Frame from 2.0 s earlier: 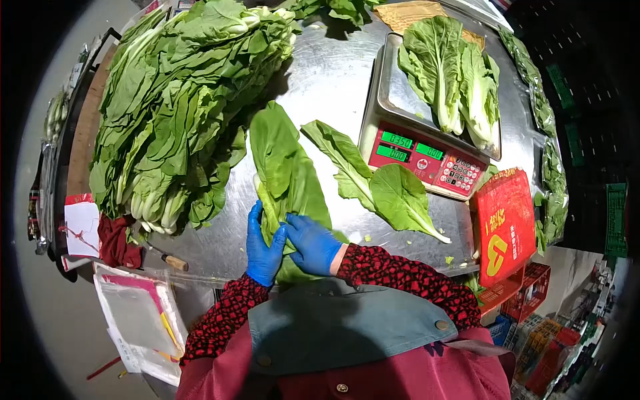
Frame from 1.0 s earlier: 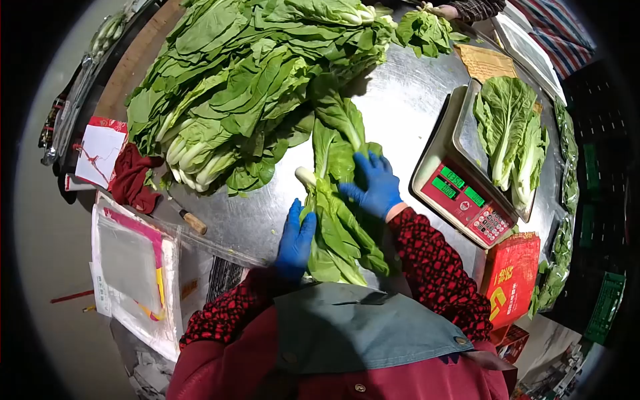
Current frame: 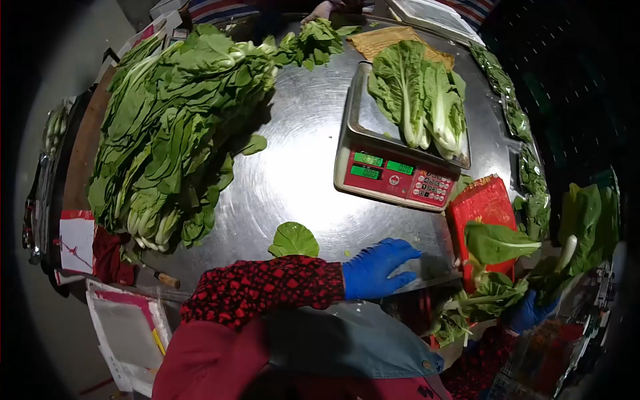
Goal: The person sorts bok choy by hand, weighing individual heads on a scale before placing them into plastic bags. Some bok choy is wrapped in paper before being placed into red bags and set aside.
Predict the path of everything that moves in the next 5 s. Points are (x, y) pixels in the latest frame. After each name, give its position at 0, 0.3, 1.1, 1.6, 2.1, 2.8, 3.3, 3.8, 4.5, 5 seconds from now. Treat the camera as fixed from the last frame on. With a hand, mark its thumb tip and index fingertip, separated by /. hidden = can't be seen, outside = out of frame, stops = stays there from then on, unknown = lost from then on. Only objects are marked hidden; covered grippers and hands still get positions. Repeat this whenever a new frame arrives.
bunch of loose bok choy leaves: (545, 272) (517, 300) (521, 317) (521, 317) hidden hidden hidden hidden hidden hidden
red woven wrapping sheet with yellow logo: (484, 228) (484, 228) (555, 250) (276, 174) (286, 217) (294, 224) (294, 224) (274, 225) (288, 221) (281, 238)
small bundle of trimmed bok choy: (420, 97) (420, 97) (420, 97) (420, 97) (420, 97) (416, 84) (273, 210) (278, 209) hidden hidden
small round green leaf: (294, 241) (315, 241) hidden hidden hidden hidden hidden hidden hidden hidden
left hand: (411, 278)/(418, 255) (348, 267)/(354, 237) (445, 292)/(466, 259) (370, 334)/(399, 299) (329, 212)/(322, 190) (427, 91)/(420, 80) (273, 252)/(242, 207) (283, 262)/(251, 214) (270, 274)/(250, 235) (257, 275)/(253, 239)
right hand: (542, 271)/(554, 255) (517, 300)/(543, 299) (554, 285)/(555, 279) (296, 259)/(283, 249) (430, 185)/(440, 164) (424, 99)/(420, 92) (289, 265)/(292, 250) (324, 268)/(318, 266) (259, 225)/(260, 217) (259, 229)/(252, 228)

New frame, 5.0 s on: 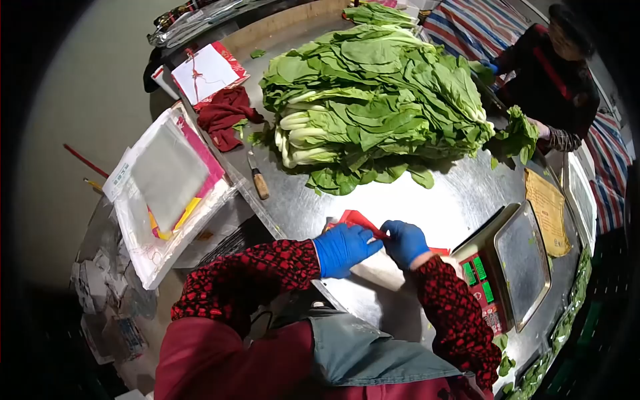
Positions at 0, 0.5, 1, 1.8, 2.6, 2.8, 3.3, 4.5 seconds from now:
red woven wrapping sheet with yellow logo: (385, 258) (350, 319) (246, 263) (173, 217) (180, 203) (186, 194) (263, 185) (466, 293)
clear plastic bag: (168, 175) (168, 175) (168, 175) (154, 173) (148, 169) (152, 173) (290, 109) (429, 271)
left hand: (350, 265)/(379, 242) (319, 310)/(338, 303) (187, 205)/(186, 198) (172, 194)/(171, 193) (167, 180)/(167, 177) (186, 191)/(186, 188) (233, 192)/(210, 154) (438, 228)/(429, 261)
right hand: (385, 239)/(382, 233) (360, 313)/(358, 291) (265, 291)/(257, 250) (197, 233)/(190, 195) (214, 224)/(199, 190) (222, 219)/(212, 168) (286, 211)/(325, 188) (496, 274)/(516, 234)

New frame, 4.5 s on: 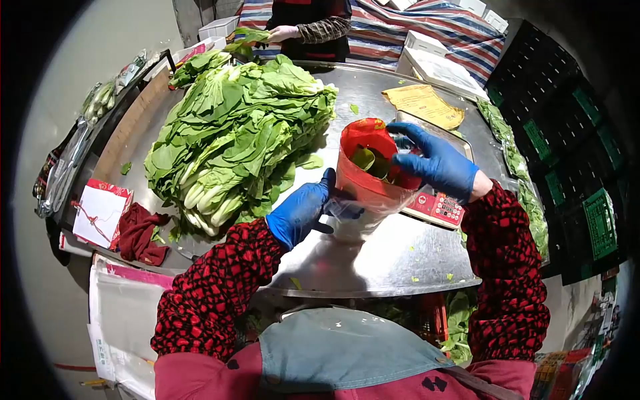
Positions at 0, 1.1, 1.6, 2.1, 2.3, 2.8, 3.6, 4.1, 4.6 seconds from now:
red woven wrapping sheet with yellow logo: (372, 175) (499, 93) (517, 233) (492, 263) (492, 263) hidden hidden hidden hidden
small bundle of trimmed bok choy: (372, 163) (357, 193) (381, 181) (344, 224) (343, 224) (344, 227) (333, 237) stops
clear plastic bag: (362, 205) (368, 189) (391, 186) (346, 234) (345, 234) (346, 238) (334, 245) (329, 243) (330, 239)
left hand: (338, 173)/(355, 199) (351, 162)/(352, 146) (375, 174)/(380, 179) (316, 288)/(314, 275) (325, 293)/(315, 290) (328, 292)/(330, 294) (299, 302)/(297, 304) (293, 306)/(306, 294) (302, 270)/(295, 276)
right hand: (390, 158)/(390, 132) (597, 127)/(594, 119) (497, 240)/(483, 242) (389, 265)/(392, 248) (394, 268)/(394, 270) (382, 286)/(378, 277) (420, 348)/(421, 344) (377, 298)/(362, 294) (367, 262)/(371, 267)

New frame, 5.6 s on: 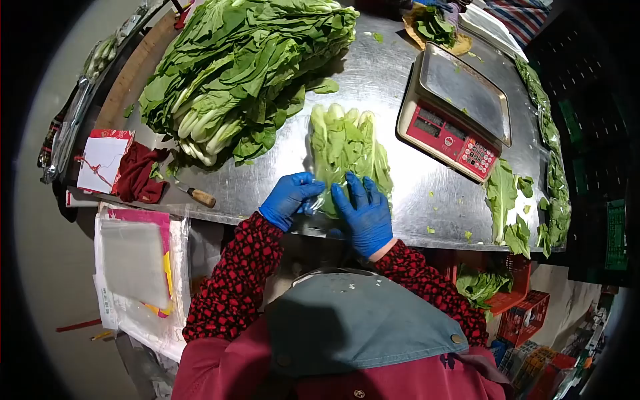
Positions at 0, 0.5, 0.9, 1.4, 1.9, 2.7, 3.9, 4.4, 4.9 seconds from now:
small bundle of trimmed bok choy: (348, 160) (409, 196) (408, 195) (500, 210) (601, 206) (596, 182) (556, 228) stops
clear plastic bag: (348, 163) (409, 196) (408, 196) (500, 210) (601, 206) (596, 182) (556, 228) stops
large bok choy leaf with leaf scraps: (502, 197) (502, 197) (502, 197) (502, 197) (502, 197) (502, 197) (502, 197) (504, 194) (533, 244)
left hand: (322, 185)/(319, 190) (289, 188)/(290, 186) (291, 193)/(291, 192) (303, 194)/(297, 194) unknown
right hand: (351, 214)/(344, 183) (450, 213)/(436, 205) (456, 210)/(437, 204) (548, 202)/(530, 187) (610, 235)/(608, 223) (608, 196)/(603, 187) (549, 213)/(558, 225) (510, 191)/(522, 172) (537, 240)/(538, 235)

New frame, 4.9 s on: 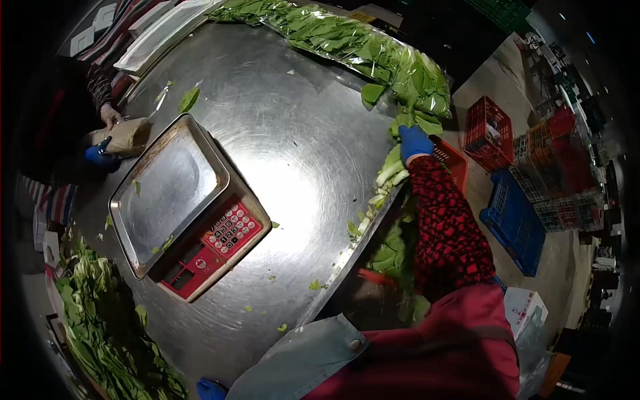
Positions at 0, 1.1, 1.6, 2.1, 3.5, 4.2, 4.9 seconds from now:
red woven wrapping sheet with yellow logo: hidden hidden hidden (411, 240) (297, 226) stops
large bok choy leaf with leaf scraps: (408, 145) (420, 124) (420, 124) hidden hidden hidden hidden
left hand: (193, 370)/(194, 374) (182, 381)/(183, 386) (191, 374)/(193, 380) (201, 381)/(207, 385) outside/(111, 399) (112, 392)/(120, 386) outside
right hand: (407, 139)/(402, 131) (372, 235)/(373, 236) (332, 223)/(335, 223) (400, 229)/(385, 227) outside outside outside

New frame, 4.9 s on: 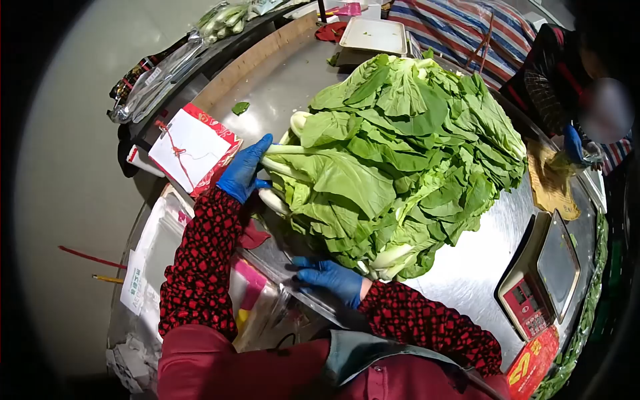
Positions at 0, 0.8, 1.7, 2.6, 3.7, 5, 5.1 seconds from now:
handful of bok choy heads: (330, 185) (327, 195) (458, 281) (458, 266) stops
large leafy bok choy head: hidden hidden (493, 280) (502, 278) (500, 287) (472, 285) (473, 287)
single bok choy leaf with white stalk: hidden hidden hidden hidden hidden (507, 303) (498, 295)
left hand: (272, 138)/(279, 145) (290, 143)/(287, 150) (448, 318)/(435, 319) (440, 352)/(429, 343) (471, 321)/(476, 305) (470, 328)/(470, 312) (468, 331)/(471, 315)
right hand: (301, 272)/(292, 260) (298, 258)/(291, 241) (489, 298)/(488, 290) (471, 324)/(489, 302) (473, 340)/(495, 324) (484, 340)/(505, 324) (487, 326)/(505, 312)

